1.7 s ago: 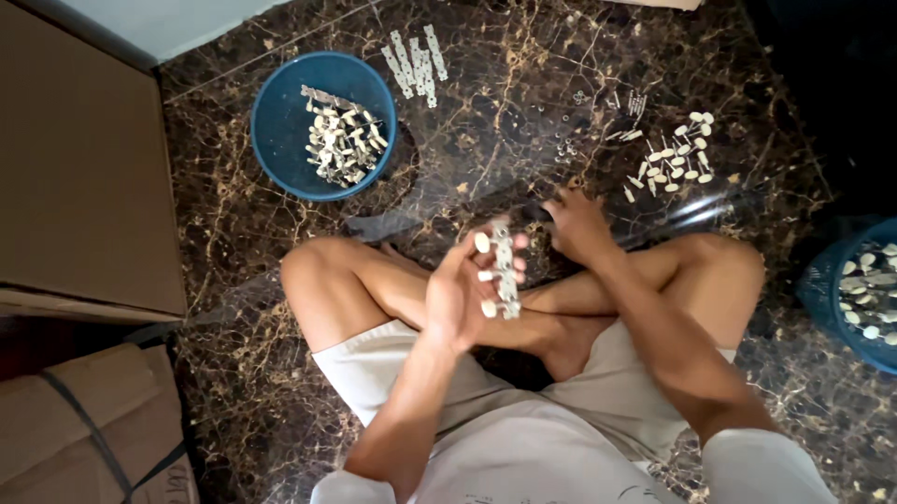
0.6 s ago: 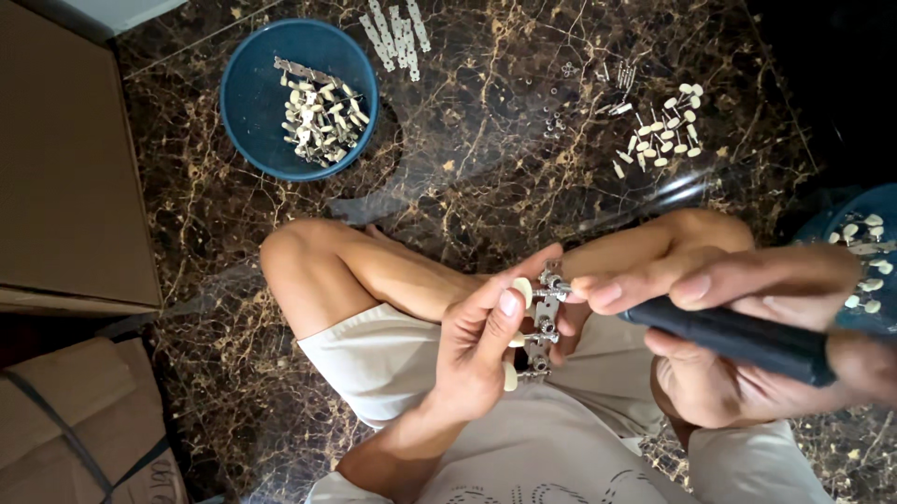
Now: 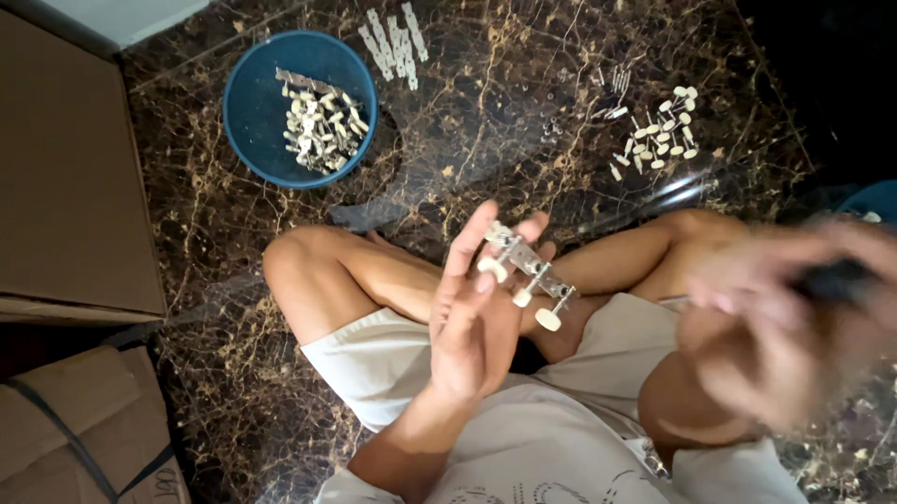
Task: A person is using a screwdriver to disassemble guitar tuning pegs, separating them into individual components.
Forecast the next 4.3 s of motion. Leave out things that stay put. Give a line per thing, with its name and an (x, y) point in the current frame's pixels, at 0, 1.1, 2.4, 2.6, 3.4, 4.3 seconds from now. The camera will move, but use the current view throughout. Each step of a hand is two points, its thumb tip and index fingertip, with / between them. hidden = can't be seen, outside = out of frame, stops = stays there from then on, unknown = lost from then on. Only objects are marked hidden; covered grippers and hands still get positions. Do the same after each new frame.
metal three-peg guitar tuner plate: (530, 263) (538, 293) (560, 304) (553, 305) (552, 314) (558, 322)
black-handled screwdriver: (830, 283) (631, 207) (652, 298) (662, 282) (639, 267) (646, 282)
left hand: (489, 279)/(488, 209) (524, 265)/(536, 256) (545, 281)/(552, 275) (537, 277)/(548, 273) (541, 270)/(550, 293) (543, 272)/(565, 308)
right hand: (734, 301)/(765, 272) (620, 220)/(580, 198) outside/(775, 376) (889, 324)/(834, 285) (698, 265)/(749, 220) (644, 326)/(755, 258)

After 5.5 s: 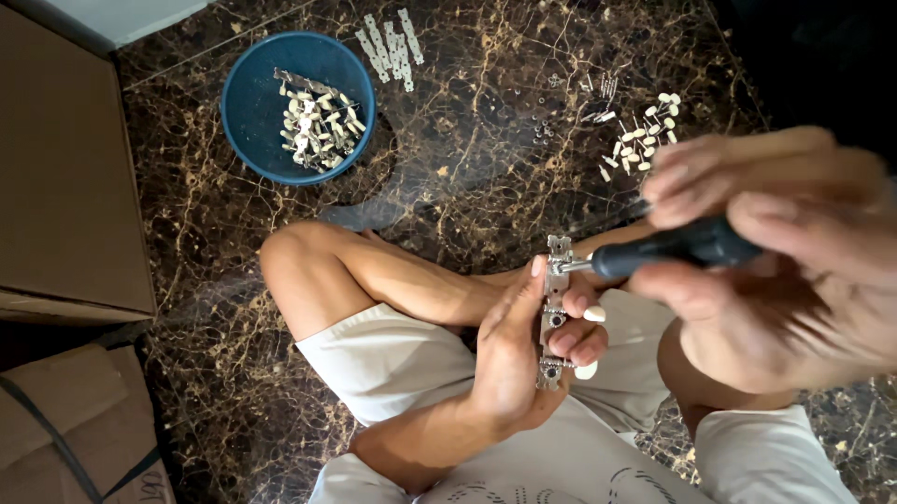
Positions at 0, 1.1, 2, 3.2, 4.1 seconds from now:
metal three-peg guitar tuner plate: (555, 312) (536, 309) (536, 309) (502, 297) (522, 312)
black-handled screwdriver: (645, 253) (661, 218) (593, 241) (591, 154) hidden
small white string post: hidden hidden (532, 265) hidden (587, 143)
left hand: (539, 259)/(567, 300) (516, 250)/(549, 305) (516, 247)/(553, 267) (500, 269)/(501, 270) (520, 274)/(536, 267)
right hand: (658, 264)/(768, 202) (594, 211)/(593, 196) (554, 265)/(535, 257) (580, 158)/(595, 150) (557, 276)/(547, 282)

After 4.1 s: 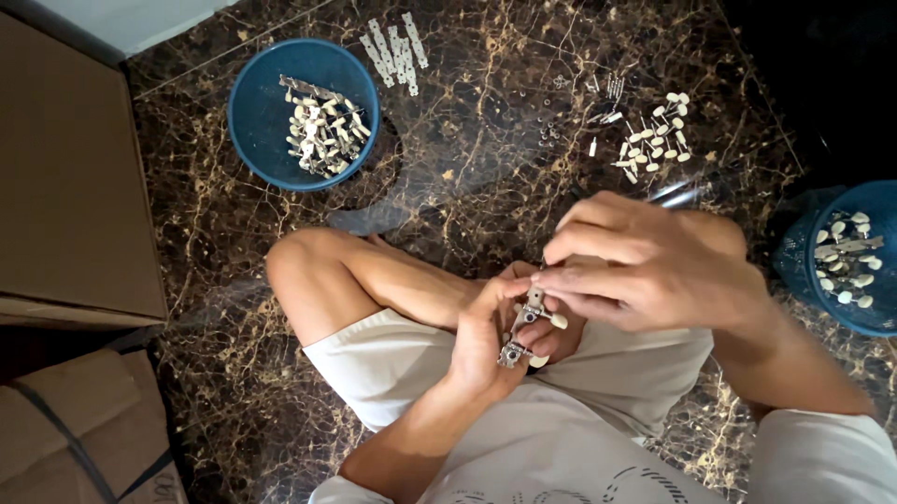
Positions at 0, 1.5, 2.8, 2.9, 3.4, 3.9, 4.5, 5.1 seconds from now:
metal three-peg guitar tuner plate: (526, 318) (496, 275) (516, 274) (516, 275) (519, 270) (529, 265) (549, 256) (553, 284)
black-handled screwdriver: hidden (579, 166) (633, 309) (637, 312) (646, 306) (673, 304) (654, 299) (636, 295)
left hand: (523, 279)/(539, 272) (499, 315)/(497, 245) (543, 339)/(498, 250) (543, 341)/(498, 252) (546, 340)/(501, 248) (553, 332)/(516, 241) (549, 308)/(532, 241) (553, 328)/(542, 243)
right hand: (559, 283)/(549, 289) (582, 154)/(593, 120) (655, 334)/(754, 305) (657, 341)/(761, 310) (674, 325)/(788, 299) (694, 310)/(756, 303) (620, 266)/(606, 329) (663, 294)/(722, 270)

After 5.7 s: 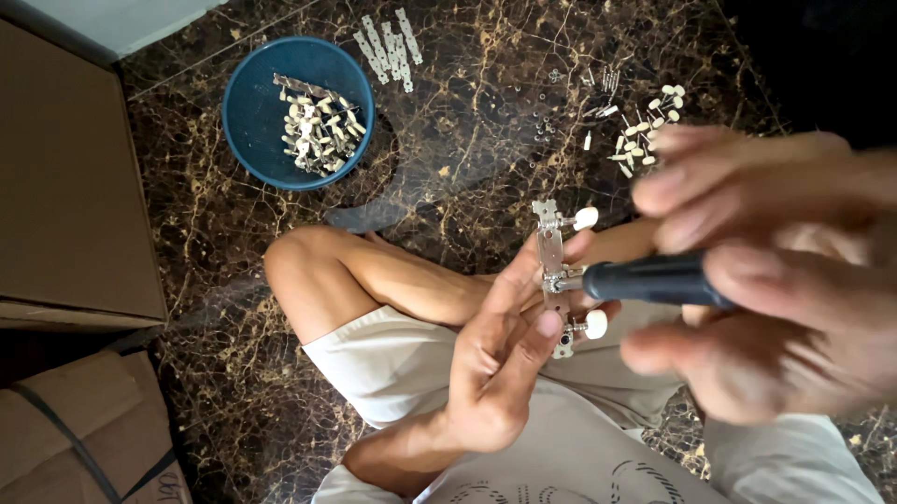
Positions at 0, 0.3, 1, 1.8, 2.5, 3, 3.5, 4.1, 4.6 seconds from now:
metal three-peg guitar tuner plate: (554, 277) (553, 279) (544, 264) (521, 258) (521, 256) (526, 249) (522, 249) (513, 251) (513, 253)
black-handled screwdriver: (634, 280) (638, 279) (597, 277) (569, 288) (562, 273) (563, 254) (562, 250) (641, 138) (565, 197)
left hand: (550, 327)/(542, 235) (549, 325)/(540, 239) (542, 295)/(534, 226) (533, 277)/(510, 225) (532, 273)/(509, 222) (540, 264)/(539, 230) (536, 263)/(538, 229) (526, 263)/(530, 231) (523, 267)/(517, 226)
right hand: (666, 288)/(670, 258) (648, 296)/(685, 263) (619, 298)/(646, 252) (579, 343)/(608, 299) (587, 315)/(589, 268) (579, 292)/(584, 248) (570, 270)/(587, 237) (686, 128)/(721, 106) (554, 187)/(562, 169)

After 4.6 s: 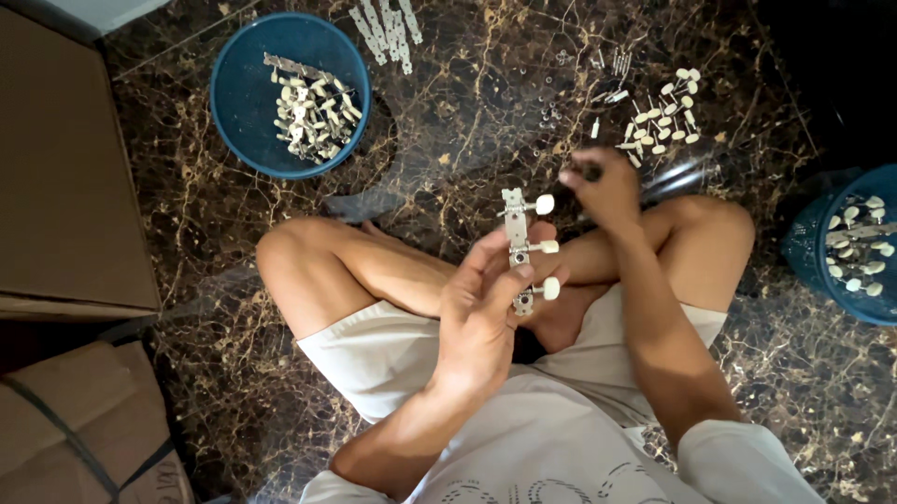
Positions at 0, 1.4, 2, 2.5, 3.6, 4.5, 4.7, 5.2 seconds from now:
metal three-peg guitar tuner plate: (519, 251) (511, 285) (507, 258) (513, 256) (491, 245) (567, 258) (566, 259) (535, 239)
black-handled screwdriver: (572, 186) (549, 191) (551, 189) (552, 187) (552, 192) (825, 376) (806, 383) (806, 396)
left hand: (529, 266)/(524, 221) (518, 299)/(519, 272) (521, 265)/(524, 230) (520, 266)/(525, 236) (484, 266)/(492, 218) (558, 288)/(553, 226) (558, 291)/(553, 227) (547, 286)/(536, 244)
right hand: (561, 176)/(570, 156) (565, 166)/(570, 167) (512, 177)/(494, 195) (574, 162)/(561, 162) (556, 198)/(550, 184) unknown

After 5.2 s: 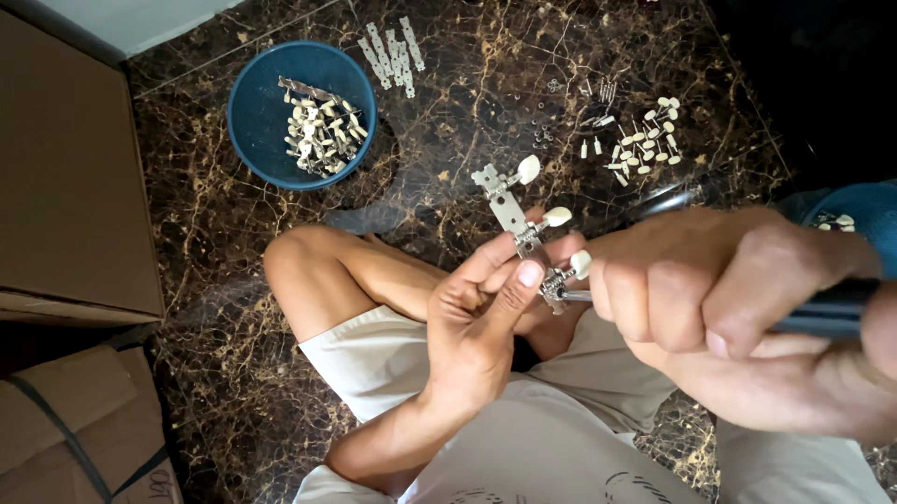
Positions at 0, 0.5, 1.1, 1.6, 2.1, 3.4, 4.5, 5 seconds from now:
black-handled screwdriver: (715, 304) (703, 274) (693, 309) (668, 289) (653, 279) (593, 272) (612, 274) (604, 275)
left hand: (532, 278)/(521, 238) (526, 277)/(514, 230) (533, 267)/(540, 218) (528, 256)/(535, 212) (529, 252)/(541, 228) (533, 250)/(552, 237) (528, 247)/(542, 223) (528, 247)/(541, 219)
right hand: (889, 298)/(717, 363) (839, 254)/(728, 322) (810, 323)/(711, 354) (829, 215)/(734, 320) (746, 287)/(664, 285) (602, 303)/(639, 237) (632, 281)/(625, 239) (619, 275)/(722, 219)

